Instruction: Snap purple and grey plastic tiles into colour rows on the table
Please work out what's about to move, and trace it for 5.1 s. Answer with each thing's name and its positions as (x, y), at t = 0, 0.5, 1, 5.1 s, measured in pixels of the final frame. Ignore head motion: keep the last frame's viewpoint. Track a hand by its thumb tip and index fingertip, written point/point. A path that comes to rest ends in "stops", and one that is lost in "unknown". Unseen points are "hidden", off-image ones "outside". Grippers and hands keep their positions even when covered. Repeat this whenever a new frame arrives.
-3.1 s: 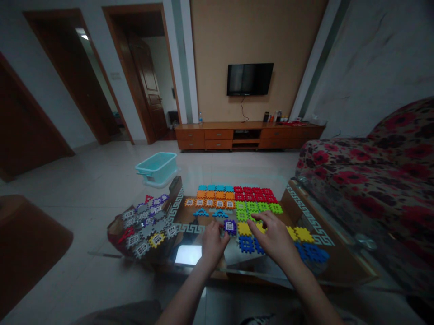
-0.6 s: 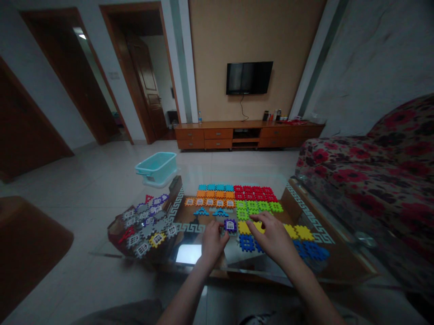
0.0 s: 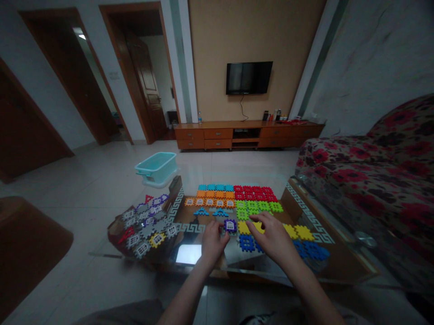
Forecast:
left hand: (225, 232)/(225, 228) (224, 232)/(225, 228) (225, 232)/(225, 229) (173, 220)/(169, 212)

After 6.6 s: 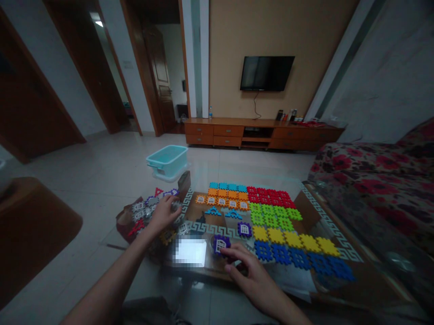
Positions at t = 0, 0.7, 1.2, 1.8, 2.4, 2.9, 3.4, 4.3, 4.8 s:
purple tile with white window: (221, 245) (221, 244) (221, 245) (229, 242) (232, 242) (233, 241) (233, 241) (235, 238) (231, 242)
purple tile with white window: hidden hidden hidden (198, 219) (219, 242) (221, 244) (222, 242) (215, 237) (221, 243)
left hand: (181, 207)/(180, 201) (176, 207)/(172, 199) (176, 205)/(172, 194) (199, 218)/(193, 219) (221, 242)/(215, 240) (219, 244)/(218, 239) (222, 249)/(225, 236) (220, 236)/(216, 229) (223, 242)/(218, 237)
right hand: (226, 264)/(219, 254) (226, 264)/(219, 254) (226, 265)/(219, 254) (233, 248)/(230, 249) (234, 247)/(233, 247) (236, 247)/(235, 247) (236, 246)/(239, 244) (237, 243)/(242, 238) (234, 248)/(237, 233)

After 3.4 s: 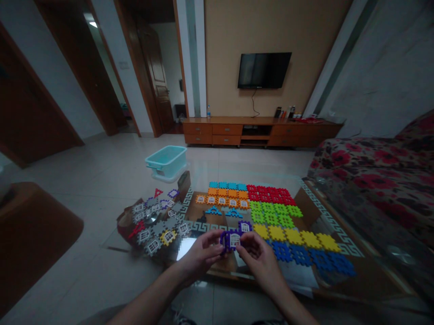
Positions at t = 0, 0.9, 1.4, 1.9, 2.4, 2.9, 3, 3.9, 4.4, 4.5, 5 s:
purple tile with white window: (234, 240) (236, 238) (232, 241) (231, 242) (230, 246) (229, 251) (231, 254) (233, 255) (232, 256) (232, 257) (228, 251)
purple tile with white window: (223, 242) (216, 237) (222, 242) (227, 243) (227, 247) (227, 251) (228, 253) (229, 255) (228, 256) (229, 256) (226, 252)
left hand: (223, 249)/(226, 235) (221, 236)/(217, 228) (224, 242)/(219, 237) (222, 245)/(223, 237) (224, 252)/(229, 241) (226, 254)/(226, 245) (227, 256)/(227, 246) (227, 262)/(228, 253) (226, 262)/(230, 251) (227, 262)/(230, 251) (223, 256)/(231, 247)
right hand: (237, 245)/(240, 243) (238, 242)/(243, 238) (235, 248)/(238, 232) (235, 247)/(236, 231) (233, 251)/(233, 234) (229, 266)/(228, 236) (232, 266)/(227, 238) (236, 266)/(229, 242) (237, 267)/(228, 242) (237, 268)/(228, 243) (237, 266)/(231, 239)

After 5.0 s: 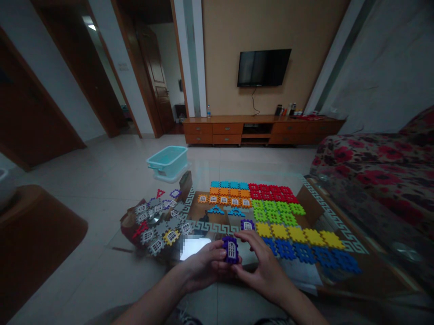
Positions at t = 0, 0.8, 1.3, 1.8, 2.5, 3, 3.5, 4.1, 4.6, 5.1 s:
left hand: (226, 255)/(234, 246) (232, 257)/(236, 249) (232, 253)/(227, 250) (231, 250)/(227, 246) (232, 254)/(230, 249) (233, 254)/(231, 249) (233, 256)/(228, 244) (224, 256)/(226, 252) stops
right hand: (241, 264)/(234, 238) (243, 260)/(236, 240) (243, 261)/(234, 242) (241, 262)/(234, 241) (238, 249)/(238, 254) (238, 248)/(239, 255) (240, 246)/(239, 251) (242, 240)/(241, 250) stops

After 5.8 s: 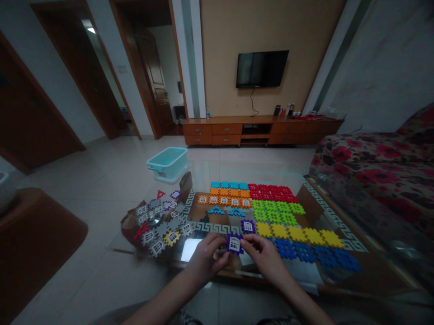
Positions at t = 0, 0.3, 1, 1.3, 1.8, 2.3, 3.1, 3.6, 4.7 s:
purple tile with white window: (235, 244) (229, 227) (234, 225) stops
purple tile with white window: (234, 246) (229, 229) (234, 227) stops
left hand: (226, 253)/(229, 248) (222, 238)/(224, 235) (227, 232)/(229, 229) (228, 231)/(229, 229) stops
right hand: (241, 240)/(239, 242) (237, 253)/(240, 257) (232, 275)/(236, 276) stops

